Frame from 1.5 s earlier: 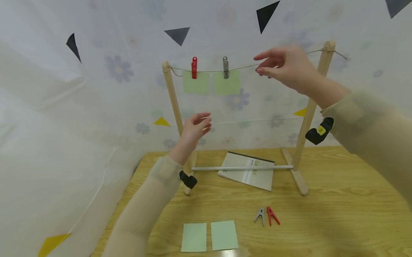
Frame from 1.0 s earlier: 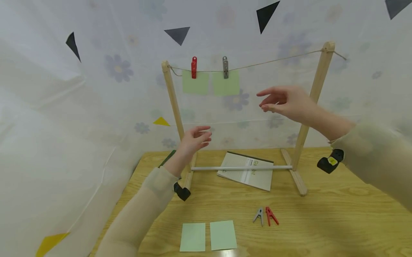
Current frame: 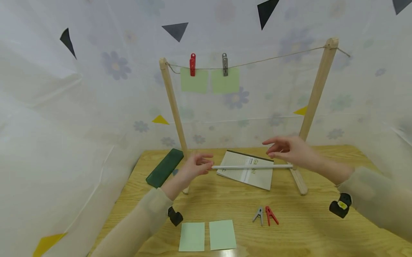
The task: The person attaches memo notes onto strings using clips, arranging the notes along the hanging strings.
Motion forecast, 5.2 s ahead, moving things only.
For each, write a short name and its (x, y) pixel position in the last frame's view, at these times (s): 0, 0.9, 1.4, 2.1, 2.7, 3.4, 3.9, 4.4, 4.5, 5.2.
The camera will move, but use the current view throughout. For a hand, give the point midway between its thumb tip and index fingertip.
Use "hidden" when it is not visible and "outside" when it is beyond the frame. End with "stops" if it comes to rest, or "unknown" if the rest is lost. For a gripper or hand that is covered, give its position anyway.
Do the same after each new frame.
red clothespin: (270, 215) (270, 215) (270, 215) (270, 215) (270, 215) (270, 215) (270, 214) (271, 213) (271, 213) (273, 205)
left hand: (215, 160) (214, 180) (210, 192) (201, 206) (200, 218) (201, 225) (201, 226) (199, 227) (199, 227) (196, 218)
right hand: (268, 150) (270, 174) (269, 186) (273, 204) (273, 210) (270, 215) (268, 216) (268, 216) (268, 215) (271, 207)

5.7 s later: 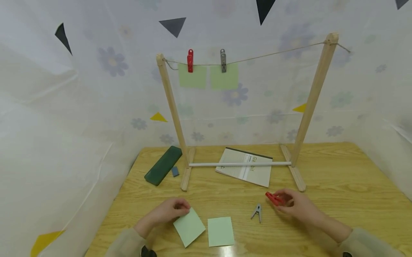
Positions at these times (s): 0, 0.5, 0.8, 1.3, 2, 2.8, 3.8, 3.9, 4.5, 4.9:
light green memo note: (189, 227) (198, 217) (204, 211) (217, 193) (230, 170) (239, 151) (250, 131) (251, 128) (257, 112) (259, 105)
red clothespin: (274, 199) (279, 190) (280, 185) (282, 172) (284, 152) (282, 136) (287, 111) (288, 107) (289, 86) (290, 68)
left hand: (192, 211) (196, 204) (199, 199) (211, 185) (222, 164) (231, 146) (241, 125) (242, 123) (246, 107) (247, 98)
right hand: (276, 203) (281, 195) (282, 188) (287, 173) (290, 155) (289, 135) (295, 109) (295, 105) (295, 83) (295, 63)

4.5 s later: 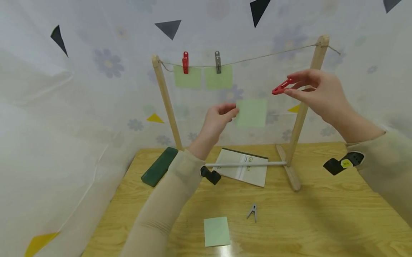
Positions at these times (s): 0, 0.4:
red clothespin: (282, 87) (283, 69)
left hand: (240, 107) (242, 99)
right hand: (288, 84) (288, 65)

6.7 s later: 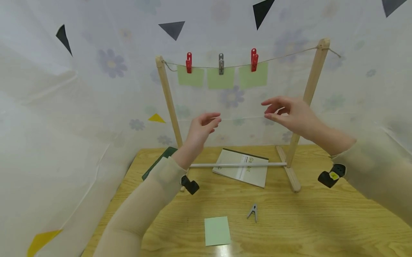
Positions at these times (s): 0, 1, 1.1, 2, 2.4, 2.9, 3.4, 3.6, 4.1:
left hand: (222, 116) (209, 148) (209, 151) (212, 181) (211, 191) (213, 199) (214, 207) (214, 210) (215, 217)
right hand: (265, 110) (263, 150) (262, 153) (259, 181) (258, 190) (256, 197) (256, 203) (256, 204) (255, 209)

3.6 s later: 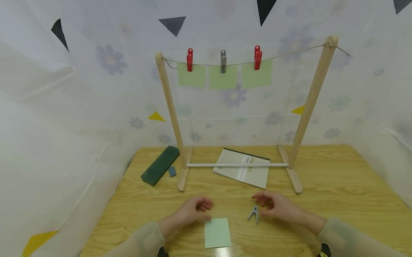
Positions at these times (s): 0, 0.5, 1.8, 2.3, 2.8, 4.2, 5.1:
light green memo note: (217, 233) (217, 233) (217, 232) (216, 232) (216, 230) (218, 216) (234, 201)
gray clothespin: (254, 213) (254, 213) (254, 214) (254, 214) (253, 215) (264, 200) (275, 189)
left hand: (214, 212) (215, 219) (215, 223) (214, 222) (215, 221) (215, 206) (229, 194)
right hand: (257, 206) (256, 211) (255, 216) (255, 217) (253, 219) (265, 200) (277, 184)

